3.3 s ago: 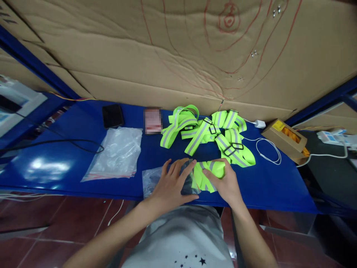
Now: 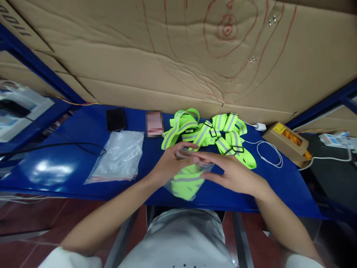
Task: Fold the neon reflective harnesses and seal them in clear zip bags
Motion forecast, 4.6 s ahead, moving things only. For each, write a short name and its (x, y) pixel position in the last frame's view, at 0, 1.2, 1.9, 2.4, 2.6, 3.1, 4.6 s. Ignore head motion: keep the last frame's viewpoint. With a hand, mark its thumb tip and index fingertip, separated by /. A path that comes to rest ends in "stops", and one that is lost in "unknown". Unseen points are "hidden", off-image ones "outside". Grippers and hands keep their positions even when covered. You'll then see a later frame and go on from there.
folded neon reflective harness: (187, 181) (189, 168) (189, 173) (191, 176) (190, 179) (192, 184) (134, 146)
clear zip bag: (187, 177) (188, 166) (187, 171) (190, 175) (189, 178) (191, 183) (130, 142)
left hand: (203, 160)/(199, 150) (187, 139)/(192, 144) (191, 146)/(193, 148) (192, 148)/(196, 151) (192, 149)/(193, 153) (195, 155)/(194, 158) (133, 149)/(118, 139)
right hand: (201, 176)/(191, 153) (206, 147)/(209, 151) (201, 150)/(203, 152) (200, 153)/(202, 155) (199, 156)/(201, 157) (195, 158)/(197, 162) (187, 172)/(183, 154)

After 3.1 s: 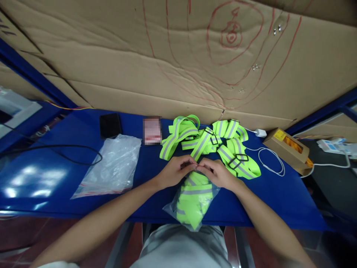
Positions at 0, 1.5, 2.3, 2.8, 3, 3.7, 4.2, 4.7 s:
folded neon reflective harness: (194, 199) (132, 159) (91, 154) (69, 151) (61, 150) stops
clear zip bag: (193, 197) (128, 154) (89, 151) (68, 149) (60, 149) stops
neon reflective harness with black buckle: (206, 141) (206, 141) (206, 141) (206, 141) (206, 141) (208, 137) (234, 149) (255, 151)
left hand: (197, 166)/(196, 169) (130, 164)/(113, 151) unknown
right hand: (198, 169)/(199, 173) (189, 187)/(184, 165) (182, 220)/(179, 193) (182, 216)/(175, 204) (181, 217)/(173, 208) (216, 132)/(209, 118) (249, 102)/(233, 93) (327, 95)/(313, 71)

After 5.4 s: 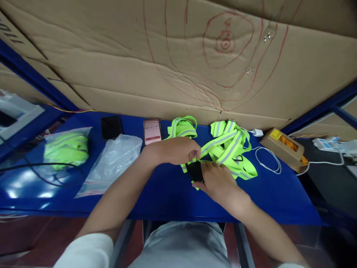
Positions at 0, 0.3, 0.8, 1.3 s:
neon reflective harness with black buckle: (219, 155) (221, 156) (226, 162) (231, 159)
left hand: (191, 157)/(198, 161) (198, 173)/(203, 169) (211, 183)/(219, 173) (214, 171)/(222, 164)
right hand: (195, 181)/(202, 174) (210, 172)/(206, 170) (219, 170)/(214, 164) (221, 173)/(219, 160)

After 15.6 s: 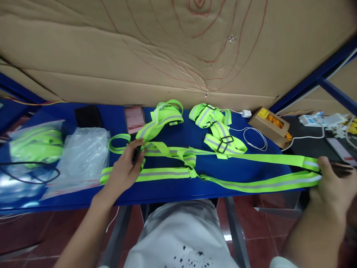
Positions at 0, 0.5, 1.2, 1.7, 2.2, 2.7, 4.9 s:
neon reflective harness with black buckle: (191, 164) (190, 162) (187, 166) (190, 164) (193, 165) (193, 163) (189, 130)
left hand: (144, 154)/(145, 143) (140, 152)/(140, 141) (158, 168)/(162, 137) (179, 164)/(172, 133) (185, 161)/(182, 137) (186, 160)/(184, 138) (205, 114)/(206, 80)
right hand: (319, 159)/(335, 162) (303, 165)/(302, 160) (247, 171)/(245, 153) (211, 160)/(201, 141) (211, 156)/(201, 135) (203, 159)/(201, 136) (219, 63)/(203, 78)

